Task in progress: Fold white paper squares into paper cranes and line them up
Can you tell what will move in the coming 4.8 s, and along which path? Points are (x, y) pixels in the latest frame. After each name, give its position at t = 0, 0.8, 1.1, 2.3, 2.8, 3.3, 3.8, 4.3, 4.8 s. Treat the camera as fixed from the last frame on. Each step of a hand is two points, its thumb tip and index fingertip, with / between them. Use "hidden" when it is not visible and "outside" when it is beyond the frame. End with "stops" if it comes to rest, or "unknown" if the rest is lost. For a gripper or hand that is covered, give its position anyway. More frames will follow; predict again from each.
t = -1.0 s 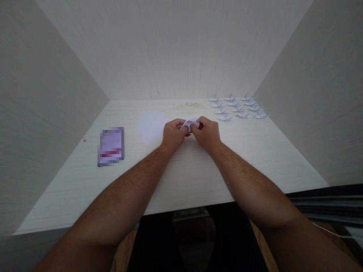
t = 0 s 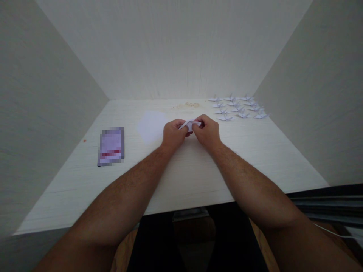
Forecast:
left hand: (190, 127)/(190, 126) (189, 125)/(193, 124) (190, 126)/(192, 122) (191, 123)/(192, 120) (190, 123)/(191, 126) (187, 121)/(188, 123) (186, 122)/(187, 117) stops
right hand: (195, 125)/(194, 125) (197, 123)/(189, 118) (199, 123)/(190, 120) (192, 122)/(191, 123) (192, 122)/(193, 125) (192, 122)/(192, 123) (190, 125)/(190, 124) stops

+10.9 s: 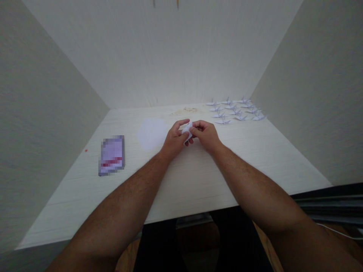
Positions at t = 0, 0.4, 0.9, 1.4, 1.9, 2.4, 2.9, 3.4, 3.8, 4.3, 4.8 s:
left hand: (191, 133)/(190, 121) (188, 130)/(190, 120) (192, 130)/(190, 120) (193, 128)/(190, 132) (193, 129)/(189, 134) (191, 130)/(188, 133) (192, 130)/(189, 134) (193, 131)/(190, 134) stops
right hand: (188, 128)/(191, 129) (188, 130)/(191, 129) (188, 129)/(193, 130) (189, 129)/(193, 128) (190, 127)/(195, 128) (192, 124)/(193, 125) (194, 123)/(195, 126) (192, 124)/(197, 124) (193, 124)/(197, 118) (190, 126)/(191, 125) (192, 126)/(195, 128)

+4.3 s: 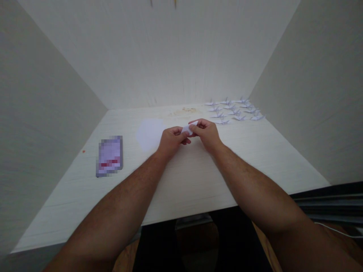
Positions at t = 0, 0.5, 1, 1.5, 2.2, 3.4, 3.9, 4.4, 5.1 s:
right hand: (189, 126)/(190, 125) (190, 126)/(193, 128) (195, 122)/(196, 122) (189, 125)/(191, 127) (186, 131)/(190, 134) (189, 128)/(191, 129) (190, 125)/(192, 132) (191, 124)/(196, 130) (188, 131)/(192, 132)

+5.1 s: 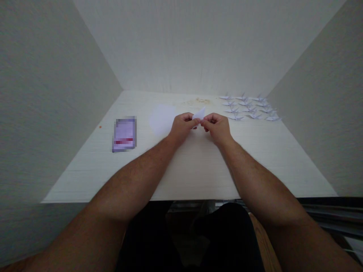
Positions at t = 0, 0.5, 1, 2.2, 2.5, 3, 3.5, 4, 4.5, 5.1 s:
right hand: (200, 121)/(204, 123) (200, 121)/(204, 120) (203, 118)/(208, 117) (204, 120)/(203, 117) (202, 120)/(203, 117) (203, 119)/(201, 116) (203, 120)/(199, 117) (204, 121)/(203, 122) (203, 120)/(201, 124) (202, 119)/(203, 121)

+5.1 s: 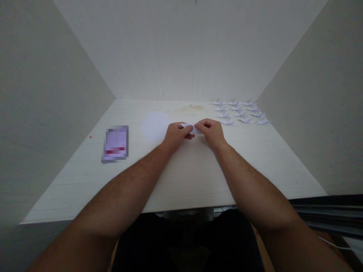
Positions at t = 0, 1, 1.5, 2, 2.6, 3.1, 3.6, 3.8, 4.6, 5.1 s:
left hand: (194, 128)/(193, 131) (193, 128)/(192, 132) (192, 129)/(192, 132) (194, 129)/(193, 131) (193, 129)/(192, 130) (194, 127)/(192, 130) (193, 127)/(192, 130) (193, 127)/(192, 129) (189, 122)/(186, 127) (192, 125)/(190, 128)

